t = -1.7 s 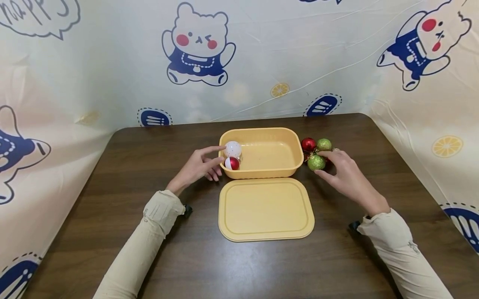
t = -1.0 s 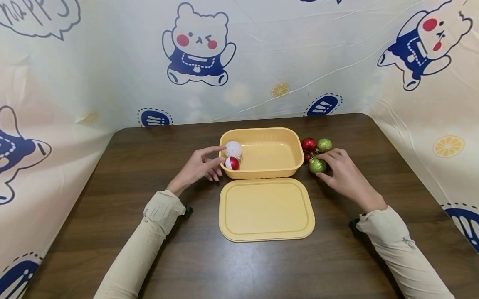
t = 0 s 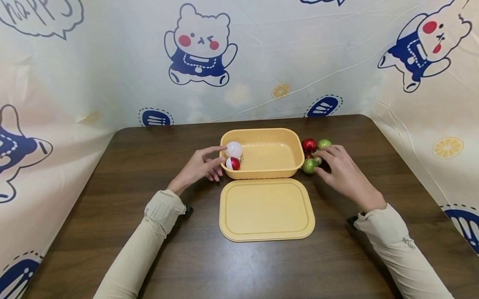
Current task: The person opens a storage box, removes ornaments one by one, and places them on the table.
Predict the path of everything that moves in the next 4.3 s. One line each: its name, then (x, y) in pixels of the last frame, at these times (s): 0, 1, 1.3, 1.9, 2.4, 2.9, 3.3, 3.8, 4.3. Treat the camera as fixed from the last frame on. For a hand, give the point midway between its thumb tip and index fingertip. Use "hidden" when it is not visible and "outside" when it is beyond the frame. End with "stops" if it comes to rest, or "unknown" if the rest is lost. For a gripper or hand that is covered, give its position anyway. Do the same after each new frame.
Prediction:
right hand: (309, 163) (264, 154) (244, 151) (226, 160) stops

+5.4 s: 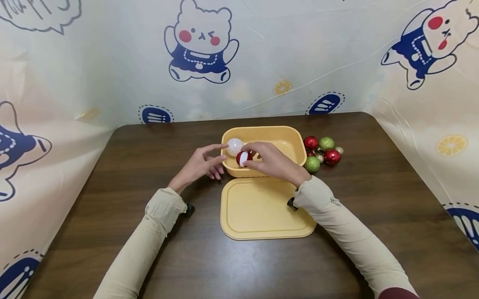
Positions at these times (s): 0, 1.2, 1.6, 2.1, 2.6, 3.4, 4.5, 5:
red and white ball ornament: (245, 159) (298, 156) (323, 158) (328, 166) stops
right hand: (234, 159) (292, 156) (318, 158) (323, 166) (323, 166) (316, 160) (251, 146) (233, 145)

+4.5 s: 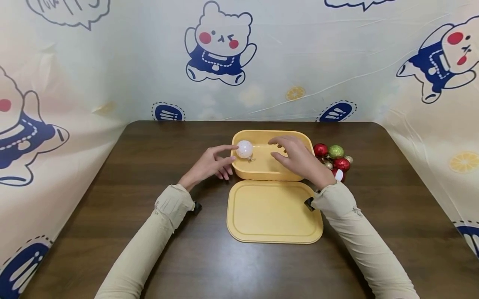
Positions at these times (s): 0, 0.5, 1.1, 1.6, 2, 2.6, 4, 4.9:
white speckled ball ornament: (244, 149) (244, 149) (244, 150) (244, 153) (245, 153) (260, 151) (305, 147) (353, 157)
right hand: (263, 149) (245, 147) (235, 151) (236, 153) (236, 153) (251, 150) (298, 149) (346, 157)

